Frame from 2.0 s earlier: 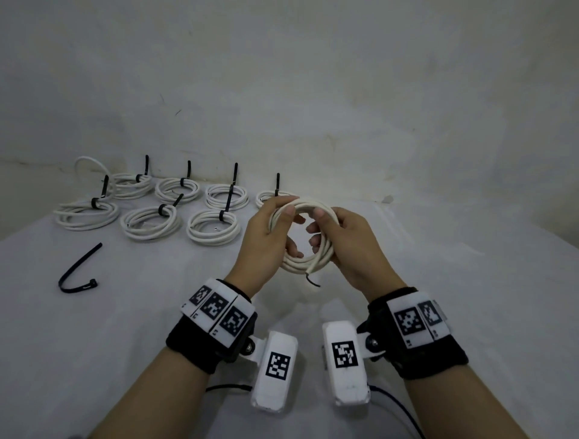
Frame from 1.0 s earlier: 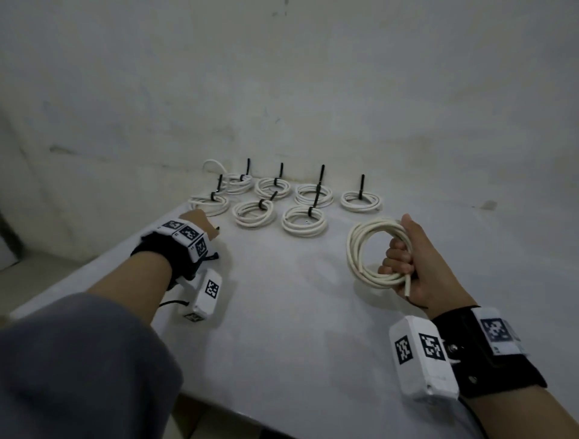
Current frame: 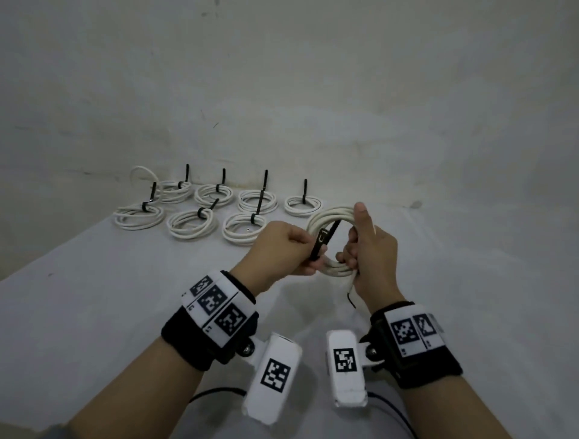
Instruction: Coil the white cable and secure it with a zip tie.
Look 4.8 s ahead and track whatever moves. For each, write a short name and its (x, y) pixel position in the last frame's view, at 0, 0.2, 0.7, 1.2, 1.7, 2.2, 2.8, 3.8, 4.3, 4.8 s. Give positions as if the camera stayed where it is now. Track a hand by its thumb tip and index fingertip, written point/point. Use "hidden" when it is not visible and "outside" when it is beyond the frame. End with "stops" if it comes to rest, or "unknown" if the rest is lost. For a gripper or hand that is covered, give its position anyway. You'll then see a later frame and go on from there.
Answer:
coiled off-white cable: (335, 241) (335, 242) (346, 241) (339, 243) (325, 253) (332, 262) (338, 266) (334, 272) (339, 274) (331, 252)
black zip tie: (324, 239) (330, 232) (348, 220) (351, 195) (332, 200) (342, 213) (342, 228) (342, 247) (364, 233) (334, 210)
left hand: (321, 246)/(324, 252) (332, 234)/(330, 240) (339, 235)/(334, 236) (353, 216)/(338, 197) (332, 218)/(325, 223) (337, 226)/(335, 233) (340, 230)/(339, 237) (351, 237)/(332, 238) (358, 244)/(358, 236) (326, 213)/(324, 214)
right hand: (356, 202)/(351, 238) (351, 204)/(345, 235) (356, 206)/(358, 232) (352, 206)/(346, 225) (338, 211)/(322, 222) (350, 215)/(352, 210) (342, 231)/(343, 222) (348, 226)/(353, 229) (382, 202)/(387, 210) (337, 230)/(338, 232)

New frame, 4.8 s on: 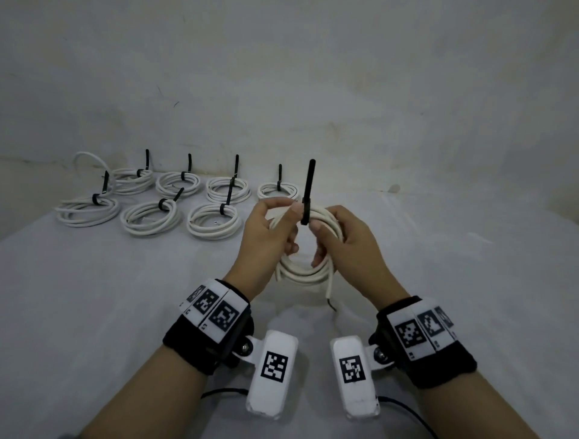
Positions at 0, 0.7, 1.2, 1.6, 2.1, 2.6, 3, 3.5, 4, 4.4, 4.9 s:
coiled off-white cable: (306, 245) (283, 221) (285, 226) (288, 227) (293, 224) (298, 220) stops
black zip tie: (307, 199) (278, 192) (279, 197) (278, 186) (278, 195) (277, 204) stops
coiled white cable with long end: (88, 211) (88, 211) (88, 211) (88, 211) (88, 211) (79, 208) (74, 207) (77, 211) stops
left hand: (299, 202)/(296, 204) (269, 199)/(264, 204) (308, 223)/(271, 208) (291, 198)/(277, 198) (117, 181)/(123, 181) (69, 223)/(80, 209) (48, 209)/(67, 211) (62, 216)/(54, 216) (56, 217)/(53, 217) (58, 209)/(56, 213) (57, 209)/(59, 214)
right hand: (311, 221)/(313, 223) (339, 247)/(328, 247) (333, 249)/(325, 251) (335, 244)/(326, 244) (229, 209)/(223, 211) (94, 159)/(98, 148) (73, 204)/(59, 203) (79, 214)/(67, 213) (82, 218)/(88, 220) (86, 216)/(79, 219) (87, 214)/(80, 217)

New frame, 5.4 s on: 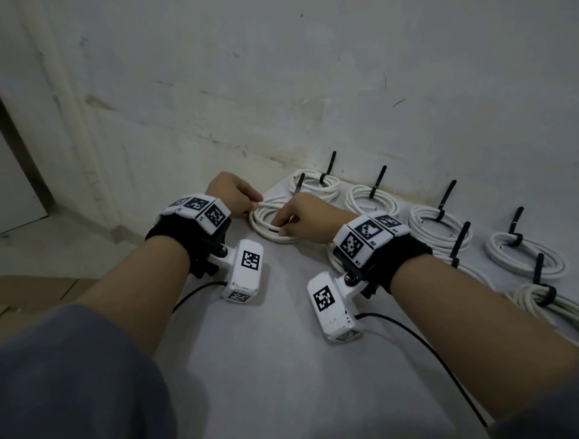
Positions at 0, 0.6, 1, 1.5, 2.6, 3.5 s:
left hand: (254, 206)/(260, 201) (264, 203)/(264, 197) (256, 203)/(262, 201) (254, 203)/(250, 208) (259, 206)/(248, 203) (279, 215)/(277, 196)
right hand: (281, 228)/(271, 225) (291, 229)/(295, 234) (279, 234)/(294, 241) (284, 238)/(286, 230) (280, 235)/(269, 234) (269, 233)/(279, 204)

